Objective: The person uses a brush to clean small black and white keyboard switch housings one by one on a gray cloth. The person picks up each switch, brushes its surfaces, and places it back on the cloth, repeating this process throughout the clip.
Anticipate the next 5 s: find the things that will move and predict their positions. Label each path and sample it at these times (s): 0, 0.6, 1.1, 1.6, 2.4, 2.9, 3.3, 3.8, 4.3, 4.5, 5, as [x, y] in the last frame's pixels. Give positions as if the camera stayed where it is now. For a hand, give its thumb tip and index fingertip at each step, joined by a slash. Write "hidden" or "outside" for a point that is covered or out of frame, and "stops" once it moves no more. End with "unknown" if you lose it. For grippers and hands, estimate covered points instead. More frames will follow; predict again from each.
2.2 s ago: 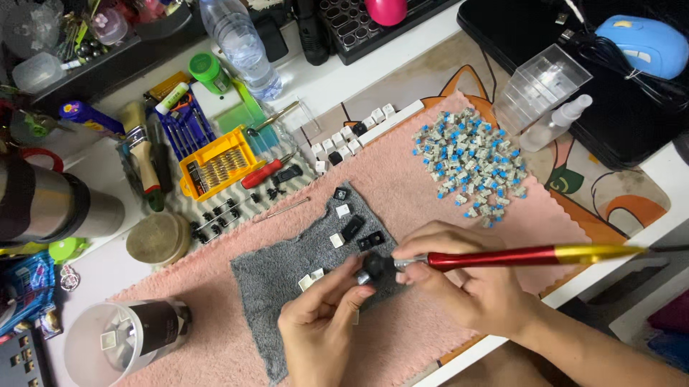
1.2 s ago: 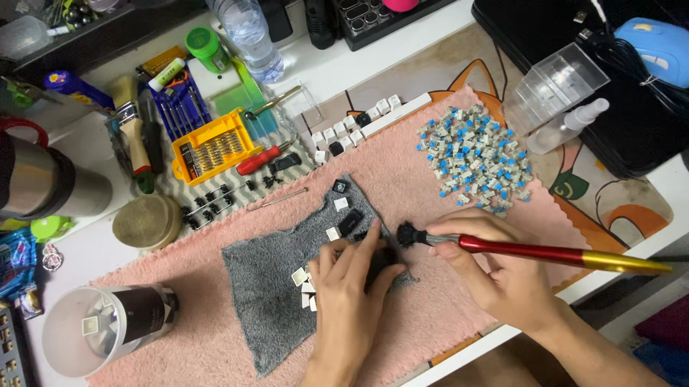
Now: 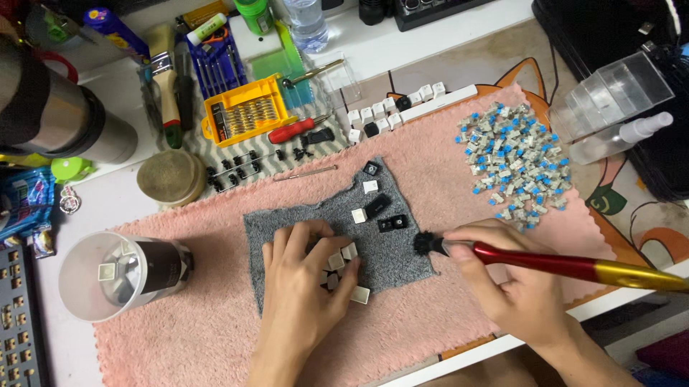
red and gold handled brush: [551, 263] [546, 327] [546, 301] [529, 278] [528, 248] [544, 260] [543, 280] [535, 320] [561, 247] [565, 247] [559, 226]
small white keycap: hidden [390, 264] [384, 258] [376, 254] [379, 240] [381, 234] [375, 245] [378, 246] [395, 272] [403, 280] [386, 275]
left hand: [357, 260]/[349, 244] [407, 284]/[392, 256] [390, 272]/[384, 246] [390, 268]/[382, 246] [381, 251]/[359, 215] [377, 251]/[382, 239] [381, 260]/[378, 254] [386, 267]/[380, 253] [401, 276]/[399, 270] [402, 285]/[403, 281] [386, 282]/[393, 277]
right hand: [458, 250]/[448, 240] [453, 297]/[441, 270] [445, 281]/[428, 262] [431, 267]/[419, 251] [441, 250]/[426, 239] [447, 253]/[430, 239] [443, 264]/[425, 251] [437, 282]/[424, 267] [463, 251]/[443, 249] [463, 254]/[444, 253] [479, 245]/[451, 243]

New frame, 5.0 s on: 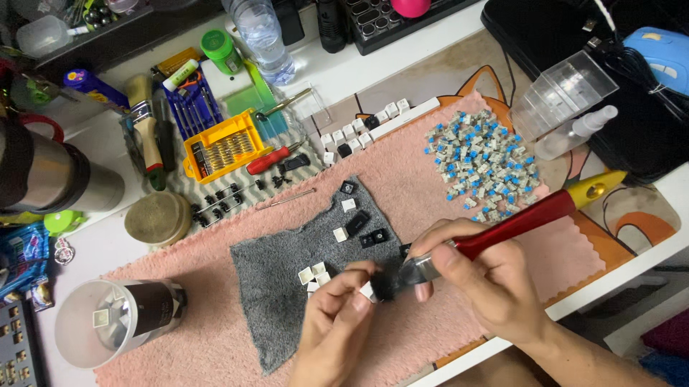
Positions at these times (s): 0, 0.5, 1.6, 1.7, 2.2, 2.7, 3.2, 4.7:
red and gold handled brush: [509, 228] [518, 236] [548, 261] [546, 257] [510, 261] [494, 274] [472, 247] [465, 320]
small white keycap: [368, 290] [368, 278] [382, 266] stops
small white keycap: hidden hidden hidden [315, 284] [313, 283] [329, 269] [361, 279] [352, 270]
left hand: [365, 297]/[373, 292] [363, 286]/[396, 263] [364, 289]/[347, 265] [332, 294]/[316, 269] [319, 291]/[312, 277] [322, 285]/[328, 269] [353, 288]/[367, 284] [347, 283]/[355, 279]
right hand: [439, 254]/[417, 255] [446, 249]/[420, 248] [476, 244]/[471, 238] [476, 242]/[470, 232] [443, 251]/[435, 241] [431, 266]/[422, 257] [422, 251]/[409, 247] [407, 310]/[395, 290]

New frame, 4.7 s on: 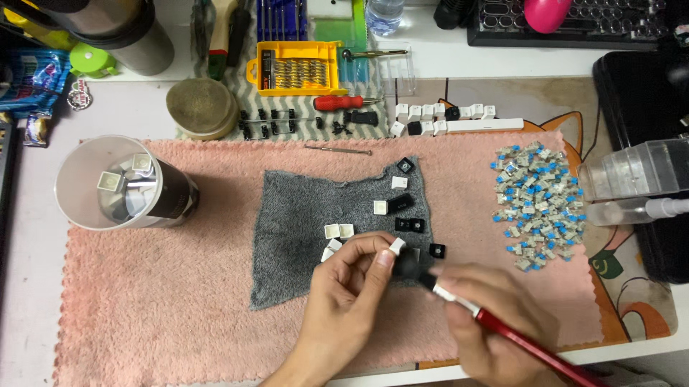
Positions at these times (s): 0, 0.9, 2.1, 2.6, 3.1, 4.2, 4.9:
red and gold handled brush: [517, 339] [515, 336] [533, 305] [568, 293] [564, 297] [550, 356] [534, 372]
small white keycap: [397, 246] [394, 250] [393, 263] [398, 248] stops
wide white keycap: [357, 282] [357, 282] [357, 282] [357, 282] [357, 282] [392, 289] [388, 303]
left hand: [389, 257]/[398, 257] [387, 261]/[395, 261] [410, 278]/[391, 211] [404, 262]/[406, 218] [356, 266]/[343, 246] [395, 306]/[393, 272] [394, 311]/[396, 295]
right hand: [455, 307]/[442, 283] [450, 305]/[438, 282] [452, 283]/[437, 266] [491, 256]/[482, 245] [486, 263]/[477, 247] [467, 326]/[448, 299] [446, 340]/[434, 315]

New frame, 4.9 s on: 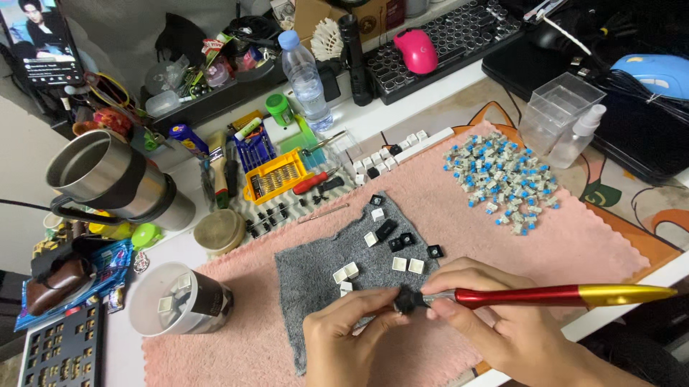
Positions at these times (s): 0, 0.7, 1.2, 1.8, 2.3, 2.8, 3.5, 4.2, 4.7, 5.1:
red and gold handled brush: [530, 297] [536, 289] [535, 288] [537, 313] [556, 322] [556, 308] [555, 237] [542, 266] [515, 307] [518, 304]
wide white keycap: [396, 307] [396, 306] [392, 293] [391, 288] [395, 292] [402, 291] [392, 287] [374, 295] [408, 290] [408, 287]
left hand: [408, 315]/[400, 298] [412, 324]/[394, 301] [401, 307]/[391, 284] [390, 302]/[405, 282] [399, 309]/[406, 286] [407, 304]/[412, 285] [394, 295]/[393, 283] [383, 304]/[371, 296] [414, 314]/[408, 279] [415, 307]/[384, 258]
right hand: [441, 306]/[425, 291] [450, 305]/[432, 292] [455, 295]/[434, 284] [449, 310]/[434, 292] [462, 305]/[446, 286] [451, 294]/[439, 276] [484, 241]/[472, 248] [486, 253]/[476, 254] [460, 295]/[457, 277] [467, 298]/[450, 286]

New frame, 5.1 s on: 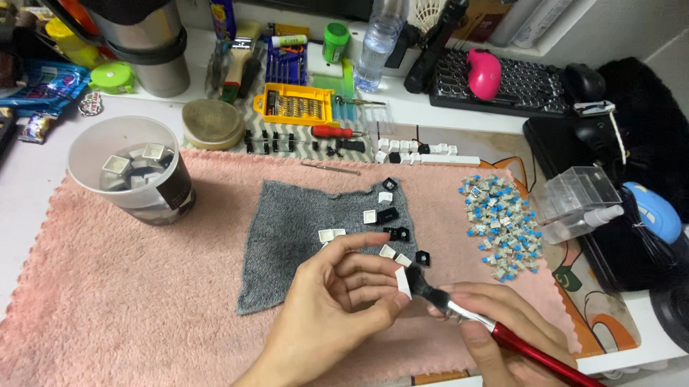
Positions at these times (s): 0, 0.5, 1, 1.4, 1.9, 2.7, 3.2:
red and gold handled brush: [517, 344] [550, 327] [550, 320] [547, 325] [547, 324] [519, 335] [478, 368]
wide white keycap: [404, 282] [399, 280] [395, 276] [394, 299] [392, 299] [377, 297] hidden
left hand: [403, 304]/[388, 243] [400, 299]/[382, 227] [396, 297]/[390, 245] [395, 317]/[406, 289] [398, 323]/[400, 288] [367, 308]/[392, 253] [367, 297]/[386, 251]
right hand: [466, 318]/[449, 300] [473, 302]/[450, 287] [473, 297]/[452, 280] [470, 306]/[445, 298] [461, 306]/[440, 303] [434, 310]/[422, 299] [406, 322]/[400, 304]

